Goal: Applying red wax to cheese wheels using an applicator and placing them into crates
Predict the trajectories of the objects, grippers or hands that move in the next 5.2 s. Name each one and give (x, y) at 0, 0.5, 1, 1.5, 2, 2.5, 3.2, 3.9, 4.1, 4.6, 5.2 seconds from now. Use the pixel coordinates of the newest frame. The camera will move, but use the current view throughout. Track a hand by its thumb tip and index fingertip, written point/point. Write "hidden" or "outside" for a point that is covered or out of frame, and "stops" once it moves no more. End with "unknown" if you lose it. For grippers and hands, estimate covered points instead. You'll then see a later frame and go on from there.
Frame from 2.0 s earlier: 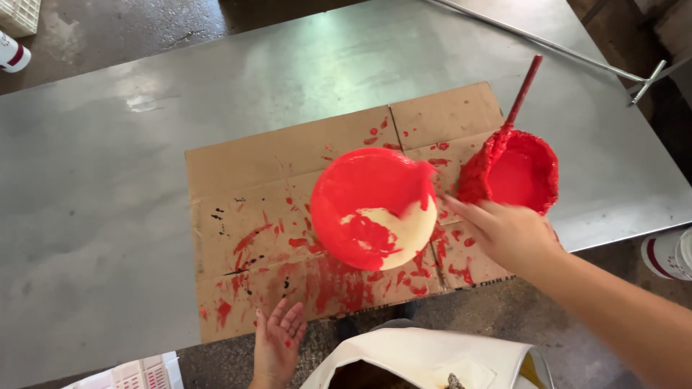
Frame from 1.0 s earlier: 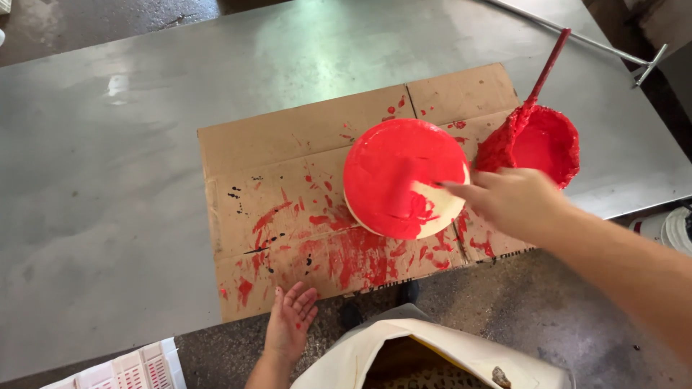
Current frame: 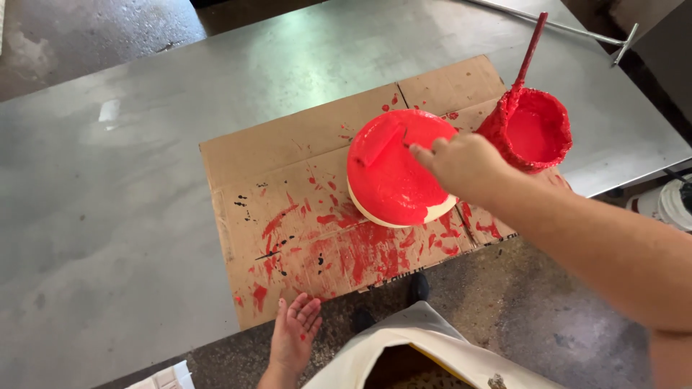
small paint roller with red wax: (379, 142) (468, 149) (478, 153) (463, 198) (454, 216) (402, 229) (410, 216) (455, 179) (463, 177) (460, 200) (445, 212)
left hand: (280, 301)/(306, 295) (275, 304)/(301, 299) (272, 308)/(298, 304) (276, 286)/(302, 285) (308, 303)/(332, 293) (332, 349)/(353, 329) (350, 349)/(368, 327) (342, 354)/(359, 332) (346, 355)/(365, 334) (341, 359)/(359, 337) (334, 368)/(351, 344)
right hand: (467, 172)/(415, 146) (520, 185)/(506, 170) (510, 193)/(504, 189) (487, 240)/(483, 228) (494, 244)/(490, 234) (448, 245)/(444, 243) (468, 226)/(470, 237) (517, 181)/(519, 198) (520, 179)/(527, 196) (513, 209)/(505, 216) (490, 235)/(492, 251)

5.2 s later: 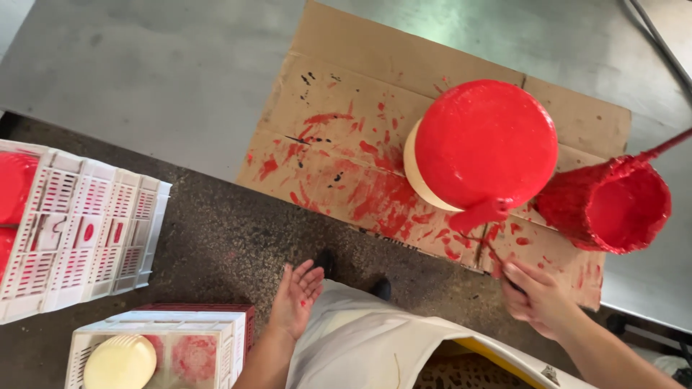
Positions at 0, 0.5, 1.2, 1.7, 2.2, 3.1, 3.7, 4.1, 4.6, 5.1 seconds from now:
small paint roller with red wax: (479, 215) (440, 184) (434, 211) (512, 205) (498, 209) (541, 147) (474, 210) (519, 201) (496, 209) (419, 176)
left hand: (285, 266)/(311, 261) (281, 264)/(306, 260) (277, 225)/(302, 230) (292, 208)/(315, 218) (326, 219)/(342, 229) (334, 235)/(347, 243) (337, 241)/(357, 241) (331, 254)/(352, 251) (324, 258)/(346, 253) (284, 246)/(310, 242)
right hand: (502, 263)/(492, 276) (467, 235)/(459, 254) (457, 252)/(446, 252) (542, 248)/(523, 249) (520, 267)/(516, 251) (532, 202)/(516, 198) (498, 256)/(485, 269) (558, 248)/(544, 254) (532, 257)/(521, 266) (426, 221)/(424, 233)

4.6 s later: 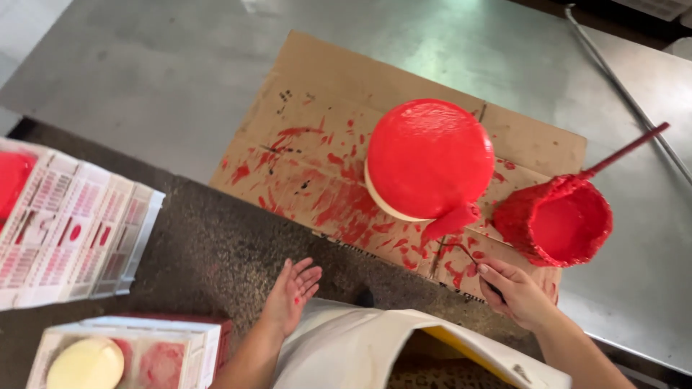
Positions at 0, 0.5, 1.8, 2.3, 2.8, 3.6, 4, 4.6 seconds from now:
small paint roller with red wax: (451, 223) (379, 187) (407, 225) (397, 99) (464, 111) (387, 115) (462, 97) (477, 139)
left hand: (286, 263)/(311, 260) (251, 250)/(277, 248) (270, 168)/(270, 145) (277, 169)/(275, 148) (280, 171)/(276, 148) stops
right hand: (483, 270)/(472, 279) (383, 230)/(379, 241) (390, 260)/(379, 271) (438, 98)/(440, 94) (505, 106)/(528, 121) (427, 117)/(460, 115) (494, 101)/(519, 118) (514, 158)/(540, 160)

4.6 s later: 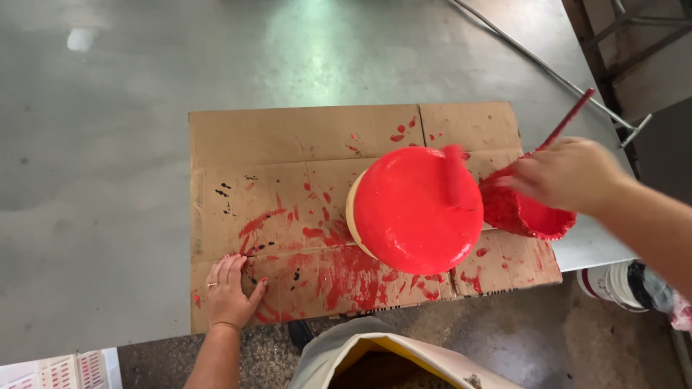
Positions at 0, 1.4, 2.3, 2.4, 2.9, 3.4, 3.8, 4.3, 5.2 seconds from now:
small paint roller with red wax: (455, 176) (484, 139) (505, 187) (498, 159) (470, 251) (464, 273) (522, 167) (557, 225) (525, 231)
left hand: (264, 282)/(246, 260) (306, 278)/(288, 255) (335, 249)/(345, 244) (342, 250)/(353, 246) (335, 252)/(351, 253) (331, 252)/(348, 253) (324, 263)/(343, 259) (330, 258)/(349, 256) (330, 255)/(353, 254)
right hand: (503, 188)/(522, 177) (500, 177)/(496, 199) (526, 227)/(530, 252) (519, 200)/(522, 225) (499, 289)/(510, 313) (515, 283)/(513, 303) (568, 191)/(556, 201) (561, 267)/(551, 265) (517, 268)/(510, 267)

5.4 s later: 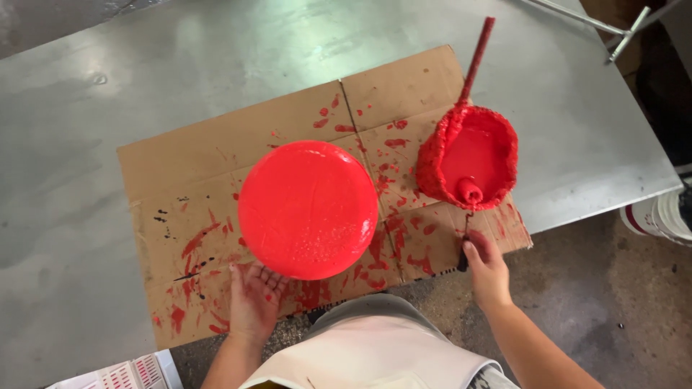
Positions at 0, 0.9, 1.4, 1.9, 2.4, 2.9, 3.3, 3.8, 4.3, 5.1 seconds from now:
red waxed cheese wheel: (308, 210) (322, 206) (283, 211) (118, 375) outside outside outside outside outside outside
left hand: (229, 265)/(271, 253) (234, 252)/(287, 228) (227, 252)/(266, 238) outside outside outside outside outside outside outside
right hand: (468, 245)/(469, 234) (346, 128)/(334, 166) unknown

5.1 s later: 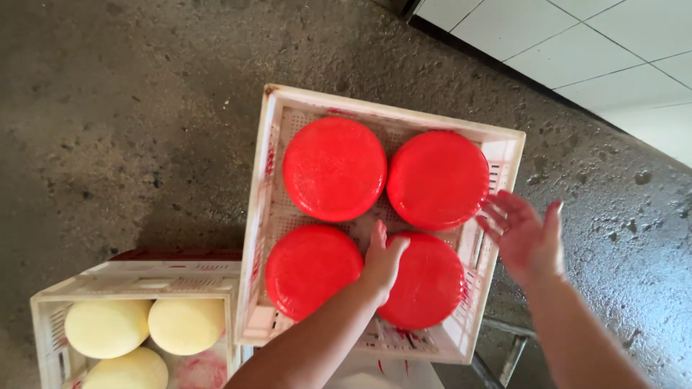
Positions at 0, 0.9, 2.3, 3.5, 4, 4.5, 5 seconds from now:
pale yellow cheese wheel: (126, 372) (126, 372) (133, 386) outside outside outside outside
left hand: (403, 238)/(379, 222) outside outside outside outside outside outside
right hand: (562, 202)/(501, 194) outside (108, 377)/(135, 364) unknown

